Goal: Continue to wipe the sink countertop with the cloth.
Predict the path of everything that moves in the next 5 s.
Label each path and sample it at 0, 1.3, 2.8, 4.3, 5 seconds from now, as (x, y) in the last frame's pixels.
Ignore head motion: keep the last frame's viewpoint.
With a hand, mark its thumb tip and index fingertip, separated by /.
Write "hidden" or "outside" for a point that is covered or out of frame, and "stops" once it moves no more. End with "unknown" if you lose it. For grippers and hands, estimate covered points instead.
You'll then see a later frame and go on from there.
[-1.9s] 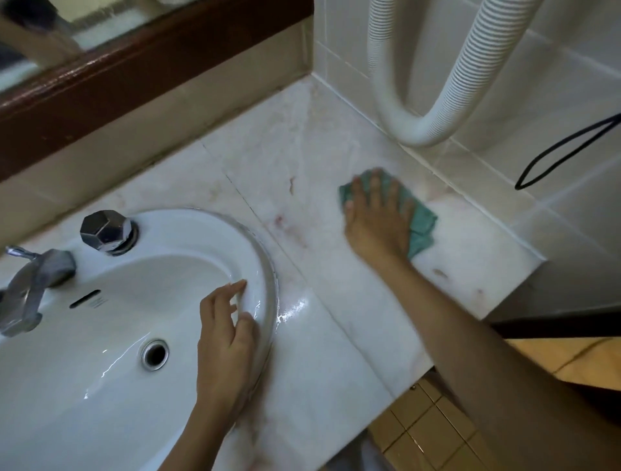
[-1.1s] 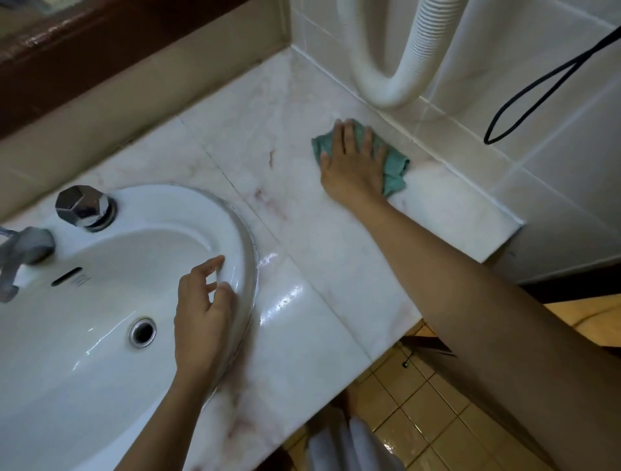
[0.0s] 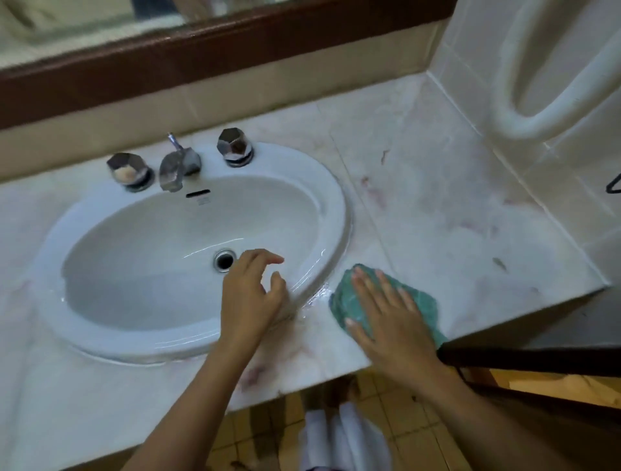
green cloth: (384, 305) (250, 391) outside outside outside
left hand: (275, 276)/(284, 265) outside outside outside outside
right hand: (354, 318)/(357, 275) (219, 385)/(257, 351) outside outside outside

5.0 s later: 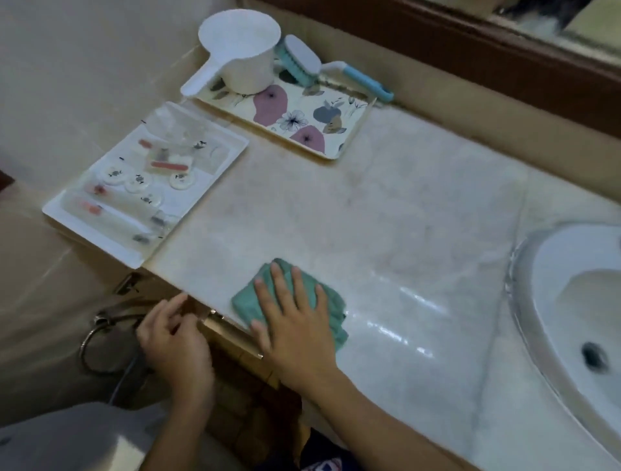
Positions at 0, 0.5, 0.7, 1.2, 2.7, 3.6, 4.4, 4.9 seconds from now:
green cloth: (291, 302) (489, 286) (494, 232) (457, 179) (279, 242) (546, 439) outside outside
left hand: (193, 315)/(189, 290) (330, 257)/(345, 245) (339, 226)/(334, 207) (343, 225)/(333, 205) (222, 305)/(227, 280) (267, 318)/(256, 302) outside outside
right hand: (256, 318)/(261, 278) (461, 280)/(479, 251) (471, 224)/(489, 207) (433, 170)/(450, 154) (248, 248)/(257, 215) (506, 404)/(535, 374) outside outside

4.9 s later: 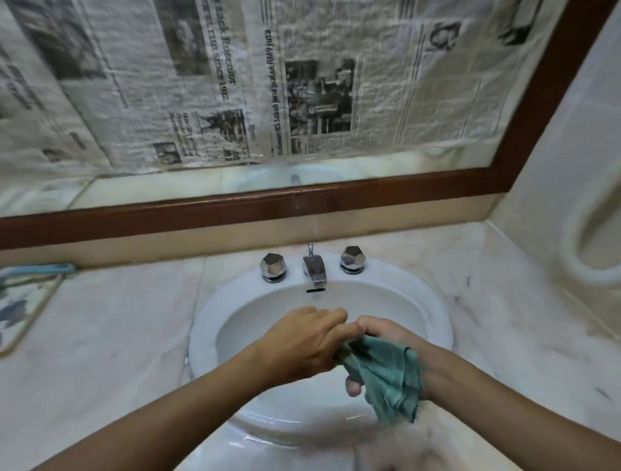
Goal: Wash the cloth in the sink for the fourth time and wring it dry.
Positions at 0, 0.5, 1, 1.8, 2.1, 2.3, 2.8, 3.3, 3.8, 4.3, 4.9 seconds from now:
green cloth: (382, 374) (345, 300) (324, 265) (328, 245) (319, 265) (316, 276) (322, 275) (328, 300) (318, 337) (298, 383) outside
left hand: (344, 353)/(358, 327) (308, 281)/(300, 275) (326, 301)/(304, 289) (315, 226)/(293, 228) (311, 272)/(300, 274) (305, 293)/(301, 292) (312, 294)/(307, 288) (311, 310)/(315, 290) (316, 330)/(325, 347) (268, 357)/(286, 358) outside
right hand: (344, 340)/(339, 355) (331, 328)/(343, 312) (342, 262)/(343, 255) (316, 280)/(337, 261) (326, 277)/(324, 273) (320, 280)/(317, 270) (327, 278)/(324, 267) (343, 307)/(341, 293) (324, 356)/(327, 340) (313, 397)/(301, 380) outside

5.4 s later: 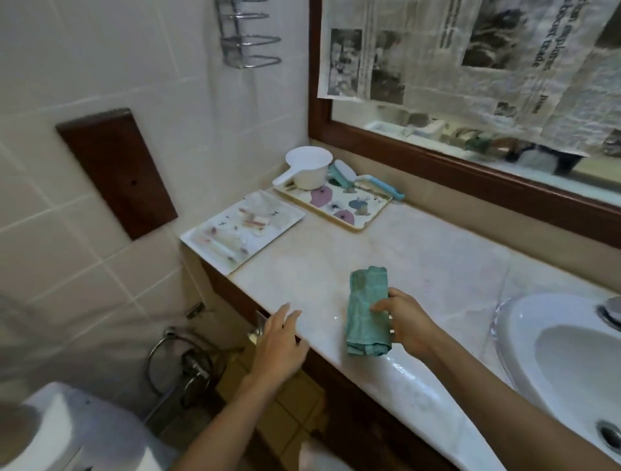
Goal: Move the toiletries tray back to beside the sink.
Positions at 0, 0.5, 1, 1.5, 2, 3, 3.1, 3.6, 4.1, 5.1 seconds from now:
green cloth: (369, 311) (328, 275) (333, 279) stops
white toiletries tray: (243, 230) (243, 230) (243, 230) (234, 231) (248, 253) (508, 410) (564, 447) outside outside outside
left hand: (306, 333)/(299, 304) (277, 303)/(275, 293) (241, 276)/(245, 269) (201, 255)/(196, 253) (200, 259)/(202, 254) (428, 334)/(436, 329) (471, 356)/(478, 350) outside outside outside
right hand: (373, 310)/(367, 295) (343, 276)/(341, 274) (309, 242)/(311, 232) (278, 208)/(281, 207) (299, 233)/(311, 235) outside outside outside outside outside

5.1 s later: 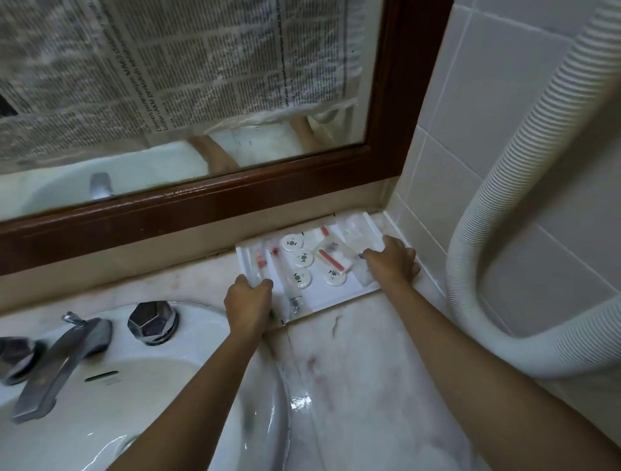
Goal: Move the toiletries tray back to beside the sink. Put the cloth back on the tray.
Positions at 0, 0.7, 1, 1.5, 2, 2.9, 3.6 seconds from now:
left hand: (263, 283)/(260, 288) (199, 470)/(201, 450) outside outside unknown
right hand: (369, 250)/(382, 239) (294, 400)/(287, 382) outside outside outside outside outside

